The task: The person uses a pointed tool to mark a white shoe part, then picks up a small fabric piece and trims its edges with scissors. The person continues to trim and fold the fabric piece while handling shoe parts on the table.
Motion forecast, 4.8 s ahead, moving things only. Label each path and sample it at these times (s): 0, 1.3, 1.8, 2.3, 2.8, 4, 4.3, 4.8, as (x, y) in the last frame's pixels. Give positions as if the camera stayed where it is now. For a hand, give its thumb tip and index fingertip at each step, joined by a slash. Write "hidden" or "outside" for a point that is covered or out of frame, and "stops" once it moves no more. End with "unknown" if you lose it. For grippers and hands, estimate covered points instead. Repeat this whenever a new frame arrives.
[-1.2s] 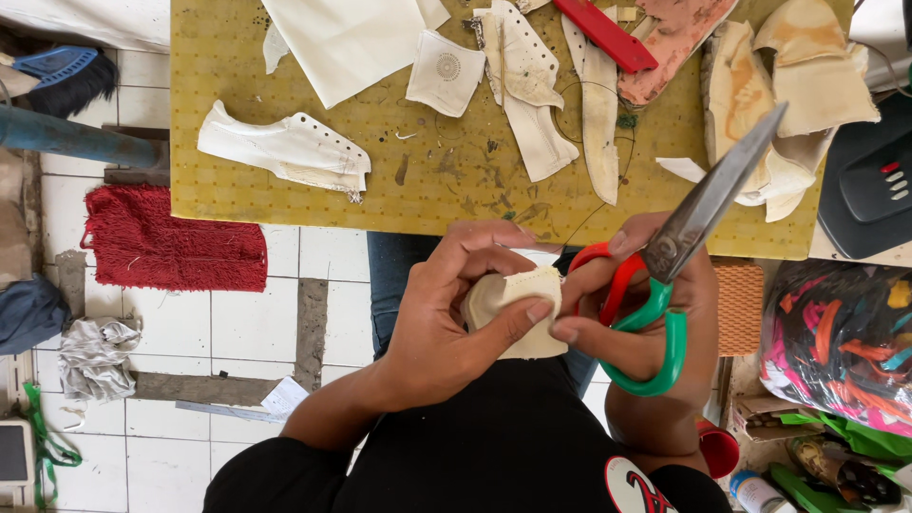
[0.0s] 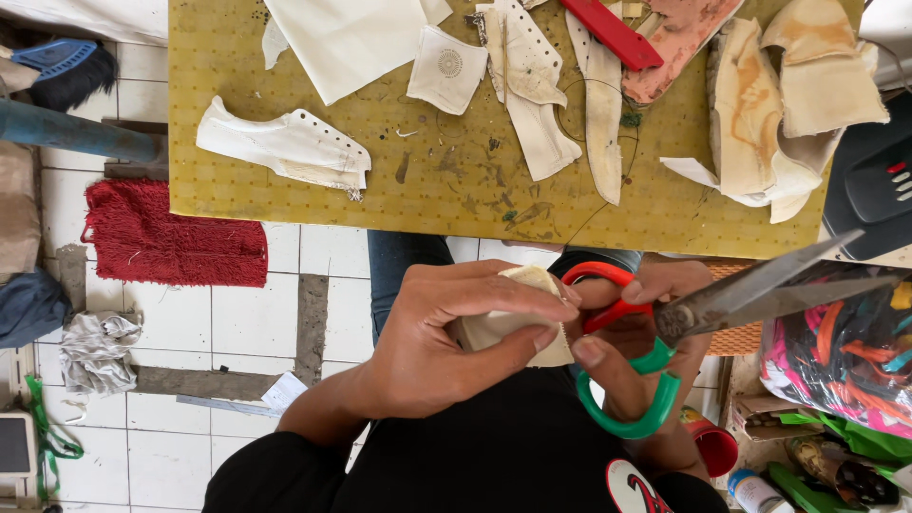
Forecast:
scissors with red and green handles: (670, 325) (576, 382) (578, 379) (577, 373) stops
small cream fabric piece: (516, 316) (504, 300) stops
left hand: (555, 330)/(568, 318) (542, 317)/(551, 289) (541, 311)/(553, 286) (540, 309)/(552, 283) (543, 300)/(549, 275) (549, 297)/(562, 271) (550, 304)/(560, 268) (546, 307)/(553, 267)
right hand: (575, 338)/(637, 300) (591, 444)/(539, 382) (576, 430)/(539, 370) (571, 426)/(541, 368) (572, 426)/(539, 362) (575, 419)/(560, 382) stops

